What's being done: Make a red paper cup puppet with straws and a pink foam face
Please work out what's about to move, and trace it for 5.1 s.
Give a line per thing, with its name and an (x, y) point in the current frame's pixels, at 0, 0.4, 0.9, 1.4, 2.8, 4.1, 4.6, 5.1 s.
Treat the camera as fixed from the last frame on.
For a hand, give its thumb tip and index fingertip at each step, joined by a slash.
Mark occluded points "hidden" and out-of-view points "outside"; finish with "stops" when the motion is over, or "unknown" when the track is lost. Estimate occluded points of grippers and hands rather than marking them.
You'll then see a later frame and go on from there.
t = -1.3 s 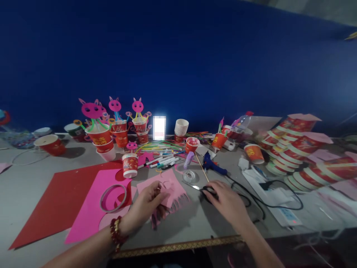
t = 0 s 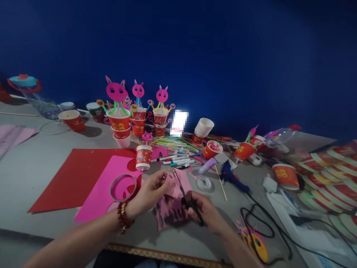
right hand: (185, 208)/(189, 208) (186, 207)/(191, 208) (185, 208)/(191, 207) (186, 207)/(191, 205) (185, 207)/(196, 207) (184, 209)/(197, 209) stops

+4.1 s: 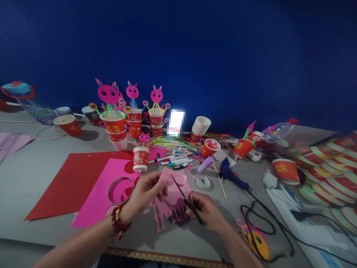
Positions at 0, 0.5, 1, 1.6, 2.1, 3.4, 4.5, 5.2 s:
left hand: (167, 178)/(166, 185) (171, 183)/(165, 191) (169, 180)/(165, 188) (171, 180)/(168, 186) (175, 186)/(169, 193) (169, 178)/(167, 184) (172, 181)/(167, 188) (169, 179)/(166, 185)

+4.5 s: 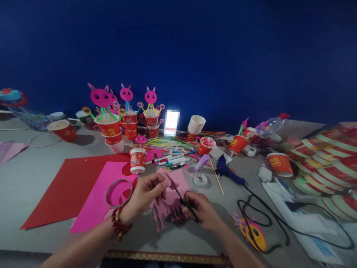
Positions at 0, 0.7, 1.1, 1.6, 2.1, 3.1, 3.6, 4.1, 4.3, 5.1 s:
black-handled scissors: (182, 200) (182, 200) (183, 200) (185, 200) (189, 192) (186, 201) stops
small pink foam piece: (170, 179) (166, 174) (164, 173) (174, 177) stops
tiny pink foam cutout: hidden hidden hidden (165, 178) (165, 179) (173, 194) (174, 193) (175, 190) stops
left hand: (169, 181)/(165, 188) (165, 178)/(163, 185) (165, 177)/(163, 184) (164, 177)/(162, 183) (165, 177)/(162, 186) (171, 192)/(170, 198) (175, 193)/(170, 198) (171, 185)/(168, 193) stops
right hand: (181, 208)/(191, 208) (180, 208)/(190, 209) (179, 208)/(191, 208) (181, 207)/(194, 206) (190, 200)/(196, 199) (174, 195)/(177, 198) (175, 195)/(178, 199) (182, 186)/(184, 192) (180, 187)/(182, 195) (181, 187)/(182, 195)

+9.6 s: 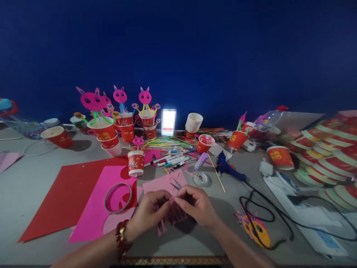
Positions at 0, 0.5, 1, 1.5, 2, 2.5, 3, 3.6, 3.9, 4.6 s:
small pink foam piece: (173, 178) (173, 178) (173, 178) (173, 178) (173, 178) (173, 176) (170, 182) (179, 185) (183, 182) (179, 182)
tiny pink foam cutout: (173, 199) (179, 193) (174, 202) hidden hidden hidden hidden hidden hidden hidden
left hand: (174, 200)/(173, 210) (164, 186)/(164, 179) (166, 184)/(165, 179) (167, 181)/(166, 176) (170, 175)/(169, 173) (167, 172)/(169, 174) (168, 170)/(166, 166) (171, 176)/(171, 171) (176, 182)/(177, 178) (177, 183)/(171, 189)
right hand: (176, 199)/(177, 204) (180, 190)/(184, 195) (176, 201)/(177, 204) (177, 203)/(176, 205) (178, 203)/(176, 203) (178, 203)/(177, 203) (193, 188)/(194, 190) (196, 182)/(193, 183) (179, 191)/(178, 183) (182, 185)/(181, 178)

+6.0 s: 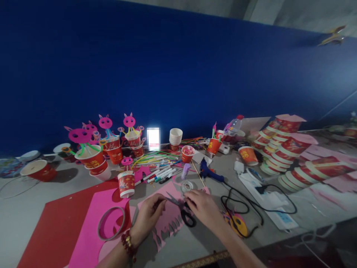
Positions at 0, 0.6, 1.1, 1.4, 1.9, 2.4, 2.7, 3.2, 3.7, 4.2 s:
left hand: (166, 200)/(167, 205) (163, 200)/(167, 204) (165, 201)/(167, 205) (165, 201)/(167, 205) (165, 200)/(167, 200) (156, 208)/(159, 212) (158, 209)/(160, 210) (156, 211)/(159, 207) (154, 223)/(160, 221) (150, 199)/(153, 201)
right hand: (189, 196)/(183, 197) (181, 192)/(177, 194) (180, 195)/(177, 195) (180, 195)/(176, 195) (176, 199)/(173, 198) (172, 207)/(168, 209) (171, 206)/(167, 208) (169, 206)/(165, 206) (169, 210)/(167, 213) (168, 182)/(166, 184)

